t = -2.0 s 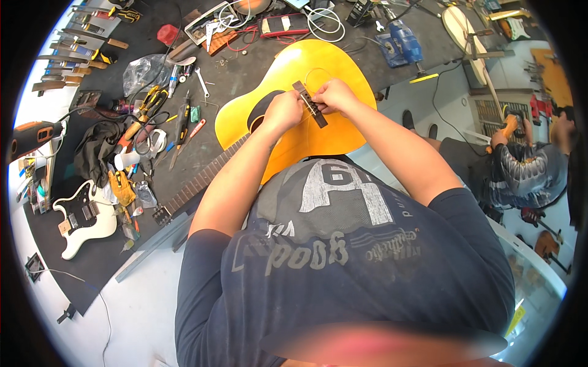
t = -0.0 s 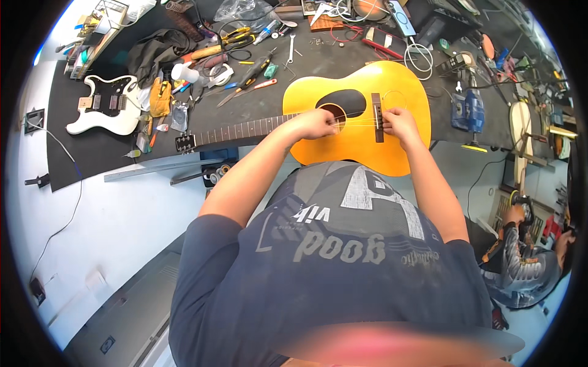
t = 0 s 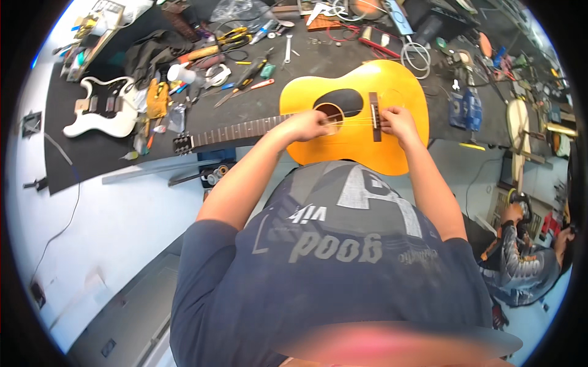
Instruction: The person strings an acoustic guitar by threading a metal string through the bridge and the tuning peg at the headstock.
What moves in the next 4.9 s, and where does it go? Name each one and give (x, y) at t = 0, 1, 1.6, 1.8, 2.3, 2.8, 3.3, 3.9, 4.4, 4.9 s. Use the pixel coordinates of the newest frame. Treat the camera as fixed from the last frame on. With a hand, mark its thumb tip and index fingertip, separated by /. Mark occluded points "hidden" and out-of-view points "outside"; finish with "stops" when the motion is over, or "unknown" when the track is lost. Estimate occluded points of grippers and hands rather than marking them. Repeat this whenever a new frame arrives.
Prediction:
thin metal guitar string: (391, 92) (349, 104) (352, 121) (358, 128) (399, 137) (433, 155) (441, 190) (441, 177) (454, 161) (448, 179)
left hand: (326, 130)/(321, 126) (303, 122)/(299, 115) (341, 100)/(340, 95) (347, 104)/(347, 106) (379, 120)/(376, 121) (417, 158)/(415, 159) (421, 194)/(421, 192) (416, 184)/(428, 172) (415, 163)/(420, 151) (428, 180)/(436, 164)
right hand: (377, 106)/(376, 112) (385, 93)/(384, 88) (374, 93)/(381, 93) (380, 100)/(385, 100) (420, 135)/(436, 121) (440, 169)/(437, 161) (460, 200)/(452, 200) (459, 191)/(449, 194) (467, 184)/(459, 183) (462, 199)/(451, 198)

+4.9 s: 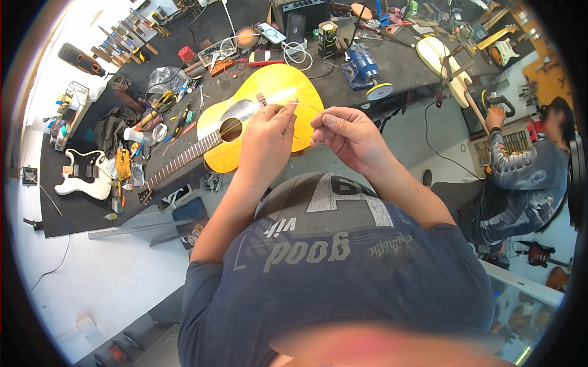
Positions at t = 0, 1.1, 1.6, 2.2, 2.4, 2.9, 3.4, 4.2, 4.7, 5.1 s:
thin metal guitar string: (309, 106) (312, 102) (305, 89) (314, 83) (315, 103) (322, 92) (272, 110) (251, 122) (252, 119) (258, 120)
left hand: (297, 122)/(299, 105) (295, 115)/(297, 105) (263, 102)/(253, 78) (291, 105)/(293, 106) (284, 110)/(286, 108) (234, 98)/(245, 100) (229, 77)/(242, 70) (206, 87)/(212, 78) (221, 123)/(234, 123) (256, 124)/(262, 128)
right hand: (331, 113)/(316, 118) (336, 106)/(321, 109) (344, 97)/(333, 98) (339, 86)/(333, 87) (338, 105)/(338, 103) (404, 98)/(404, 95) (321, 120)/(312, 104) (259, 123)/(257, 128) (270, 118)/(268, 120) (275, 114)/(262, 109)

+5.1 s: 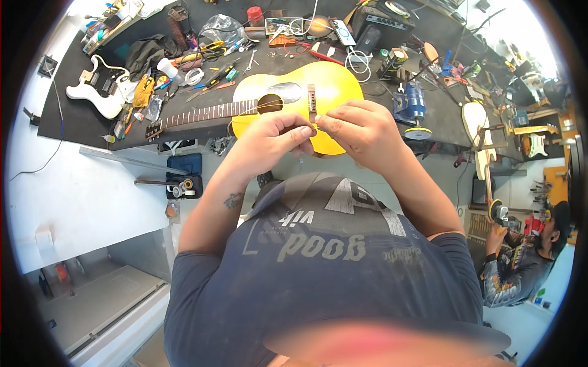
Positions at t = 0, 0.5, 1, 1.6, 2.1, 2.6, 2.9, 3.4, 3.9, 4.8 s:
thin metal guitar string: (314, 126) (313, 132) (316, 134) (301, 130) (256, 123) (200, 105) (174, 116) (173, 119) (153, 114) (187, 111)
left hand: (311, 129)/(313, 135) (307, 130)/(311, 134) (310, 140)/(312, 141) (296, 136)/(297, 138) (251, 128)/(252, 129) (194, 107)/(196, 110) (133, 108)/(135, 110) (130, 123)/(134, 126) (150, 115)/(154, 119) (154, 195)/(155, 196)
right hand: (333, 128)/(324, 118) (326, 136)/(318, 118) (322, 135)/(319, 119) (310, 127)/(306, 123) (261, 120)/(261, 119) (201, 100)/(205, 103) (210, 92)/(214, 96) (188, 101)/(193, 100) (152, 108)/(155, 108) (211, 34)/(214, 34)

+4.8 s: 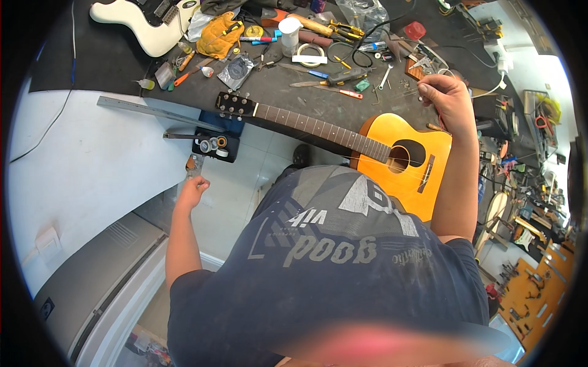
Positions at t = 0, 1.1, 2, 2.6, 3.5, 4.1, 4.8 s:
thin metal guitar string: (317, 128) (347, 129) (276, 169) (262, 180) (257, 169) (322, 148) (407, 155)
small dark pin: hidden hidden hidden hidden hidden (370, 113) (437, 187)
left hand: (207, 183)/(206, 182) (346, 129)/(346, 132) (269, 159)/(271, 162) (255, 173)/(258, 175) (248, 161)/(253, 163) (323, 134)/(321, 138) (413, 149)/(411, 149)
right hand: (420, 84)/(418, 81) (354, 129)/(356, 123) (281, 70)/(276, 67) (278, 59)/(278, 55) (275, 60)/(275, 59) (372, 114)/(370, 114) (444, 188)/(440, 185)

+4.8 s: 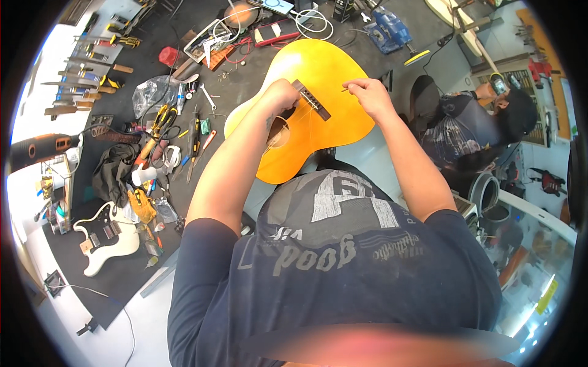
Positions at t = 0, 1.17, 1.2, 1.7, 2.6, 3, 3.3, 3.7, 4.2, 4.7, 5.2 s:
thin metal guitar string: (299, 103) (306, 110) (306, 110) (307, 112) (309, 111) stops
small dark pin: (345, 90) (305, 91) (305, 90) (307, 89) (305, 95) hidden hidden hidden hidden hidden hidden
left hand: (296, 93)/(295, 95) (304, 97)/(302, 104) (304, 97)/(303, 103) (305, 98)/(304, 104) (306, 97)/(303, 104) (306, 97)/(304, 104) (307, 95)/(306, 101) stops
right hand: (348, 83)/(346, 83) (310, 86)/(308, 87) (310, 87)/(309, 87) (311, 84)/(310, 84) (309, 92)/(308, 90) (320, 74)/(314, 77) (317, 86)/(313, 85) (317, 90)/(314, 87) (317, 91)/(311, 89) (318, 90)/(312, 87) (323, 90)/(317, 86)

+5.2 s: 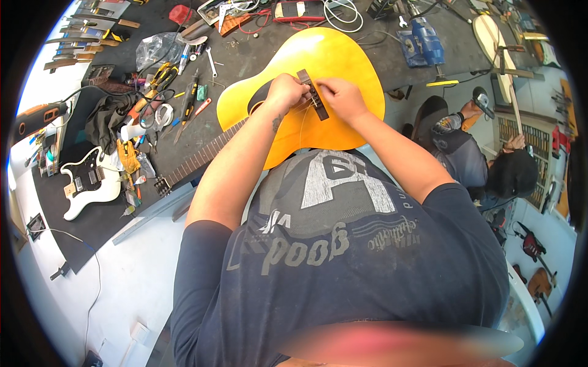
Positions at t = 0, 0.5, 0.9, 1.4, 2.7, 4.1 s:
small dark pin: hidden (331, 100) (317, 85) hidden hidden hidden
left hand: (308, 85)/(307, 90) (307, 85)/(304, 87) (304, 84)/(297, 85) (306, 82)/(304, 87) (304, 86)/(299, 81) (305, 87)/(304, 82)
right hand: (323, 84)/(318, 79) (337, 97)/(336, 94) (323, 85)/(322, 83) (317, 85)/(315, 82) stops

